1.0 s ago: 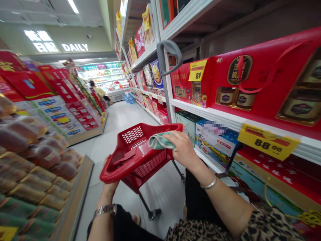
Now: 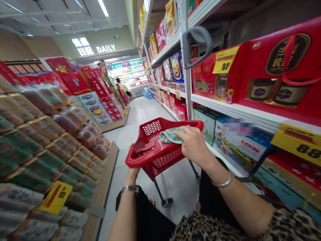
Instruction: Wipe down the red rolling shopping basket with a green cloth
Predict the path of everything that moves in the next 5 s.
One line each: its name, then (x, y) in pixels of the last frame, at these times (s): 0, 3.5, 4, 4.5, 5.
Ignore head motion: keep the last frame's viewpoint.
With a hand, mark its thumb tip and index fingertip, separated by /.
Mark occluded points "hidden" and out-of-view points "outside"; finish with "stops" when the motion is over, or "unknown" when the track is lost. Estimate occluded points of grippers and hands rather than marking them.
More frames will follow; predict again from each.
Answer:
red rolling shopping basket: (158, 146) hidden hidden hidden (165, 149)
green cloth: (172, 136) (147, 172) (141, 178) (165, 168) (192, 146)
right hand: (182, 140)/(171, 134) (156, 177)/(141, 173) (153, 182)/(134, 181) (179, 172)/(159, 170) (198, 151)/(189, 142)

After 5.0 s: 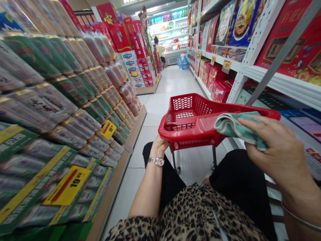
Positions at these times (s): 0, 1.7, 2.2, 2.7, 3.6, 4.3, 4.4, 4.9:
red rolling shopping basket: (195, 122) hidden (184, 114) (186, 118) (188, 116) (190, 116) (188, 116) (190, 107)
green cloth: (240, 127) (189, 132) (188, 129) (239, 112) (244, 107) (235, 114) (228, 117) (189, 122)
right hand: (246, 134)/(238, 121) (206, 143)/(187, 129) (206, 139)/(187, 126) (252, 122)/(239, 108) (253, 116)/(242, 105) (246, 124)/(234, 111) (239, 127)/(228, 113) (197, 129)/(186, 121)

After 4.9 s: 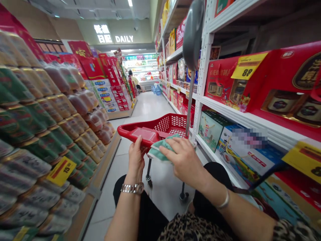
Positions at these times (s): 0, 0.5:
left hand: (142, 136)/(142, 140) (133, 135)/(132, 138)
right hand: (169, 154)/(159, 148) (162, 162)/(155, 158)

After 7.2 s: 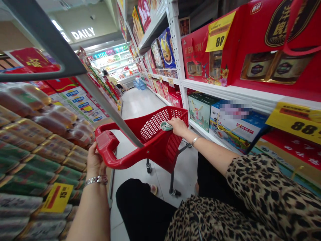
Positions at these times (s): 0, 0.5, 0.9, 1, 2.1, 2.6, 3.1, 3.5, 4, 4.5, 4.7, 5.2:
red rolling shopping basket: hidden (158, 136) (157, 135) (156, 135) (148, 140) (146, 139) (147, 138) stops
green cloth: (167, 126) (170, 124) (165, 126) (164, 127) (145, 140) (158, 137) (186, 120) (178, 127) (146, 148) (154, 149) (156, 149) (142, 152)
right hand: (174, 127)/(169, 127) (178, 126)/(172, 126) (175, 128)/(169, 128) (173, 129)/(168, 128) (157, 139)/(149, 135) (165, 137)/(155, 135) (193, 123)/(186, 118) (187, 131)/(178, 124) (155, 147)/(145, 146) (158, 151)/(151, 153) (159, 151)/(152, 152) (149, 151)/(140, 151)

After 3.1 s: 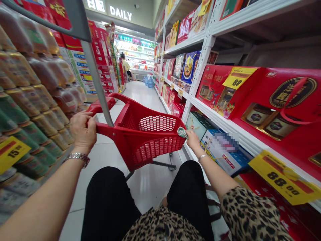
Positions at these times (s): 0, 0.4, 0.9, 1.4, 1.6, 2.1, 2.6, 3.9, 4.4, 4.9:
green cloth: (182, 133) (172, 135) (136, 141) (142, 146) (145, 147) (130, 144) (163, 143) (135, 156) (148, 153) (169, 147)
right hand: (187, 138)/(182, 131) (179, 142)/(174, 132) (144, 145)/(135, 139) (145, 150)/(138, 149) (147, 150)/(140, 148) (137, 145)/(129, 142) (169, 144)/(161, 142) (137, 158)/(132, 156) (148, 158)/(143, 157) (171, 150)/(166, 148)

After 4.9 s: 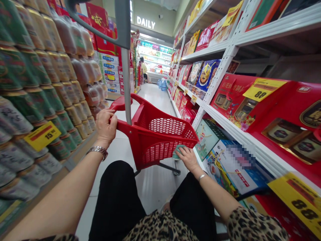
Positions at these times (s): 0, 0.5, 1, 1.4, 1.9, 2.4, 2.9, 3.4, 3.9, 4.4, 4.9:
red rolling shopping basket: (155, 131) (156, 131) (158, 133) (158, 134) (157, 135) (161, 134) (165, 134) stops
green cloth: (179, 151) (196, 145) (145, 127) (139, 129) (165, 137) (164, 134) (144, 134) (148, 146) (149, 157) (151, 161) (152, 166)
left hand: (115, 116)/(114, 119) (115, 116)/(115, 119) (117, 117)/(117, 120) (116, 118)/(117, 121) (117, 118)/(117, 120) (123, 121)/(125, 122) (128, 123)/(132, 123) stops
right hand: (181, 154)/(175, 152) (202, 149)/(198, 141) (154, 131)/(149, 121) (142, 133)/(139, 126) (167, 140)/(165, 134) (170, 138)/(165, 132) (143, 142)/(135, 139) (145, 155)/(139, 152) (147, 164)/(142, 164) (148, 171)/(144, 171) (150, 178)/(149, 178)

